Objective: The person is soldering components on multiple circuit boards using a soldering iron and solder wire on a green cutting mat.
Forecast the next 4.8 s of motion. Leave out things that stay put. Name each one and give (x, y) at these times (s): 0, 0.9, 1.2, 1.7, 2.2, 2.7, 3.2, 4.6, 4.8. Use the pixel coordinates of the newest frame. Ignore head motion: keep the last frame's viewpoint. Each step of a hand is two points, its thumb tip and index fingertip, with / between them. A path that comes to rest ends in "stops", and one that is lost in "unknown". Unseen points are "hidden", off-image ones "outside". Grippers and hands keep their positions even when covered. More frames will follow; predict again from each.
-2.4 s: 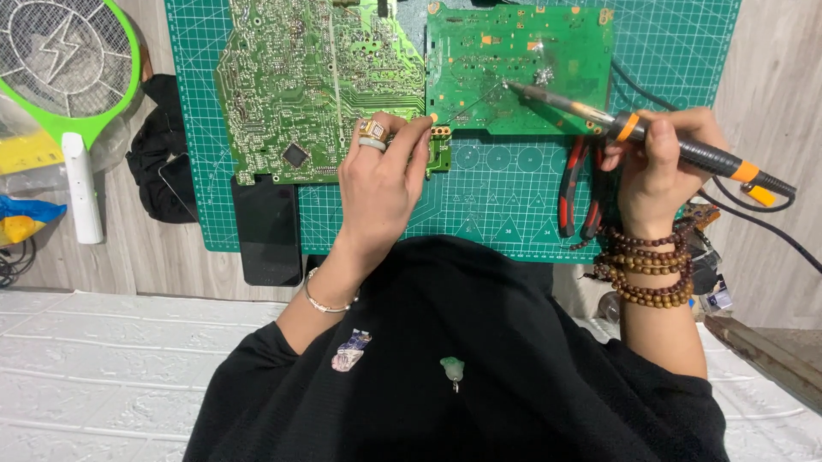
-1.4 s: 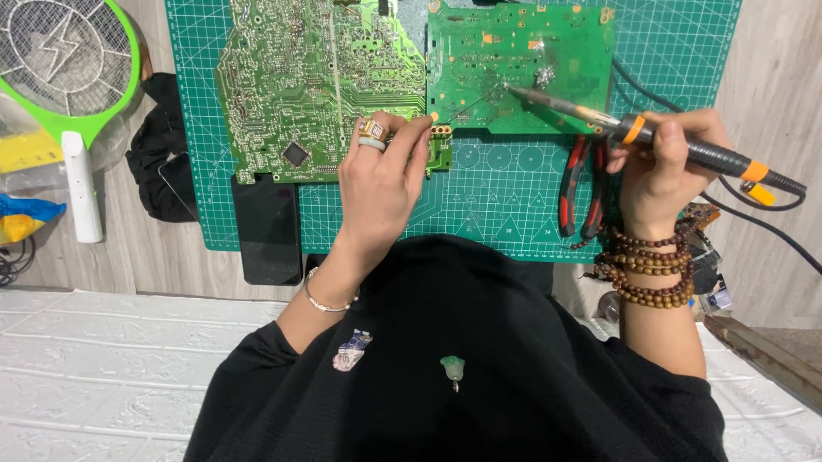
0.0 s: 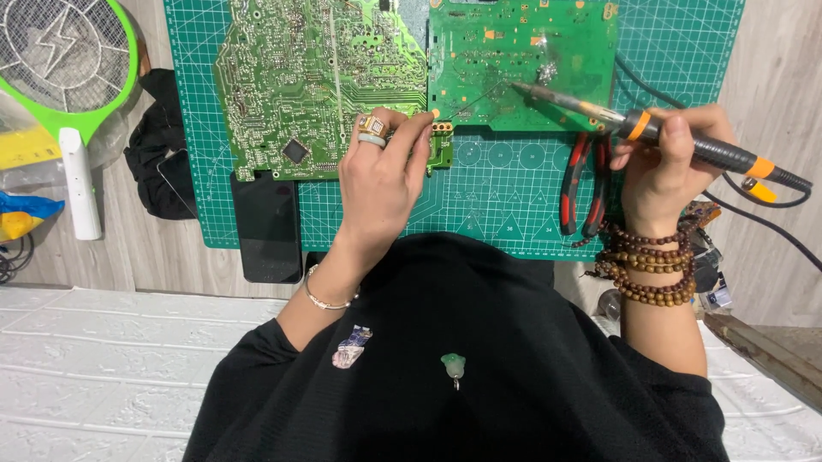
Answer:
black and orange soldering iron: (650, 128) (652, 129) (652, 131) (652, 132) (656, 132) (657, 133) (660, 133) (672, 145) (677, 146)
left hand: (425, 132)/(431, 115) (424, 132)/(430, 115) (425, 133)/(431, 115) (426, 132)/(431, 115) (428, 133)/(431, 115) (427, 134)/(431, 117) (425, 134)/(429, 117) (437, 119)/(413, 123) (436, 121)/(412, 115)
right hand: (677, 119)/(664, 125) (680, 123)/(670, 126) (678, 122)/(665, 125) (679, 122)/(666, 127) (686, 123)/(674, 129) (687, 122)/(674, 131) (693, 125)/(678, 131) (706, 135)/(686, 139) (710, 136)/(688, 140)

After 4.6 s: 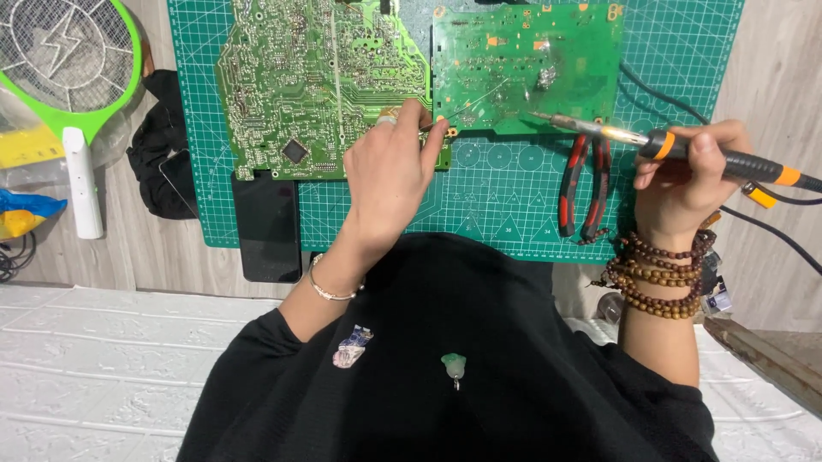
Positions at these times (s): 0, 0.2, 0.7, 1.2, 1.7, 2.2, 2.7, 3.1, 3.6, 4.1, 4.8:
black and orange soldering iron: (674, 146) (679, 147) (679, 143) (675, 139) (670, 142) (667, 142) (658, 153) (666, 144) (693, 129) (676, 138) (676, 140)
left hand: (438, 119)/(415, 123) (438, 121)/(413, 115) (437, 124)/(435, 116) stops
right hand: (708, 136)/(689, 140) (713, 137)/(690, 141) (714, 134)/(693, 134) (705, 132)/(690, 130) (698, 136)/(684, 132) (696, 137)/(683, 131) (680, 153)/(672, 137) (692, 140)/(678, 129) (731, 122)/(702, 115) (710, 130)/(695, 138) (707, 132)/(693, 136)

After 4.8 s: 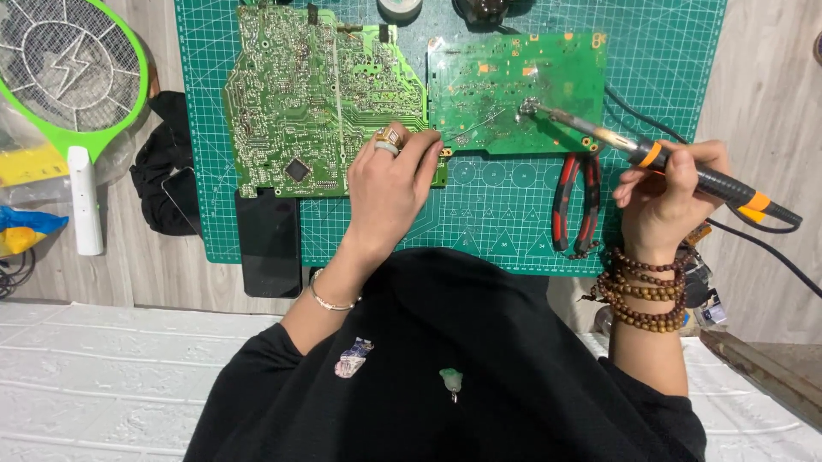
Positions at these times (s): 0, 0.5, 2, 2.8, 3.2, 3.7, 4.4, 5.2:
black and orange soldering iron: (658, 158) (651, 156) (652, 162) (643, 165) stops
right hand: (685, 150)/(674, 155) (677, 152)/(671, 155) (678, 160)/(669, 158) (667, 166)/(661, 163) (674, 165)/(666, 162) (670, 166)/(663, 163) stops

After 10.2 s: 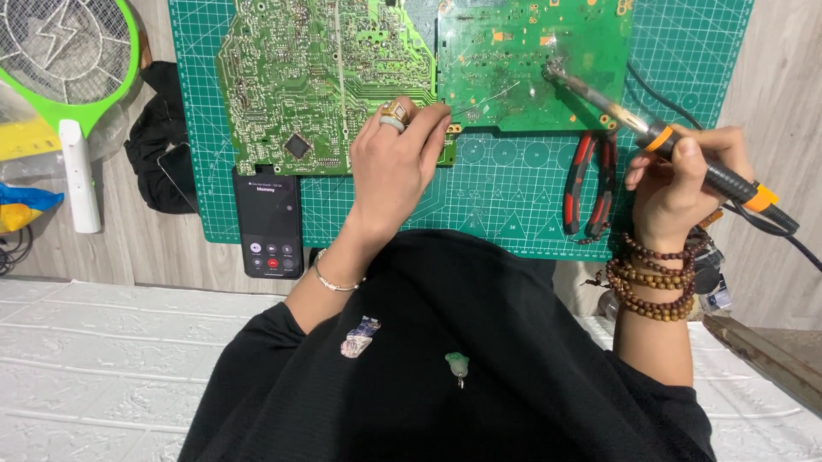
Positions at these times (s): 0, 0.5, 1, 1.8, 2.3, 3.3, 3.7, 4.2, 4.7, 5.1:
right hand: (692, 139)/(685, 145) (691, 141)/(682, 147) (693, 138)/(683, 144) (705, 139)/(695, 138) (709, 140)/(695, 141) (699, 138)/(689, 144) (699, 137)/(688, 141) (706, 138)/(695, 144) stops

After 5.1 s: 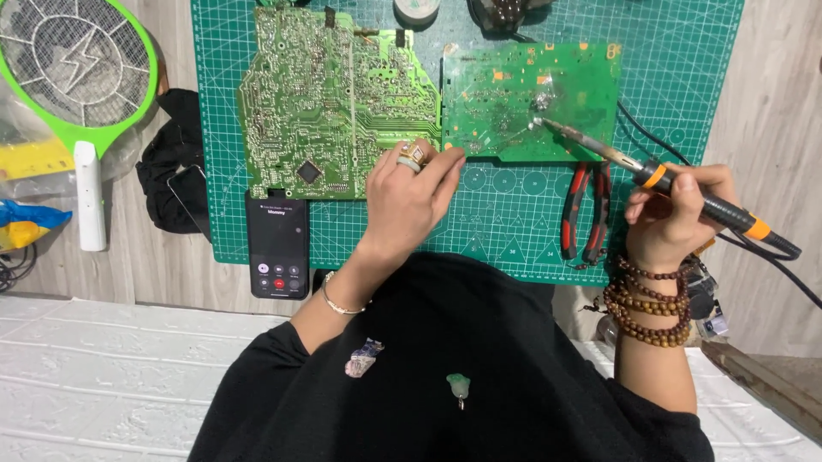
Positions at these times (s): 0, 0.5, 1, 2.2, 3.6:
black and orange soldering iron: (661, 180) (661, 176) (660, 182) outside hidden
thin silver solder wire: (500, 139) (500, 138) (497, 138) (481, 119) (481, 119)
left hand: (458, 159)/(460, 151) (459, 159)/(463, 148) (459, 157)/(461, 146) (460, 163)/(461, 134) (453, 158)/(455, 132)
right hand: (692, 176)/(679, 180) (692, 173)/(680, 176) (699, 178)/(684, 181) outside (751, 177)/(736, 186)

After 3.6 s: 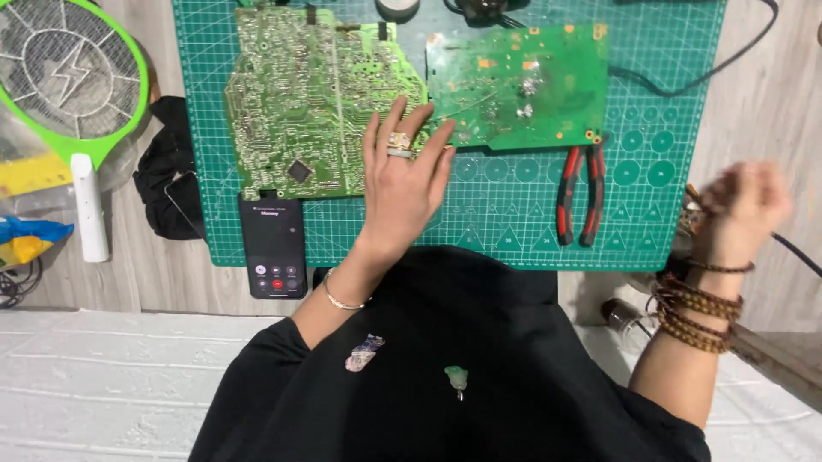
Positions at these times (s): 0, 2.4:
left hand: (450, 149)/(450, 123) (447, 149)/(451, 141)

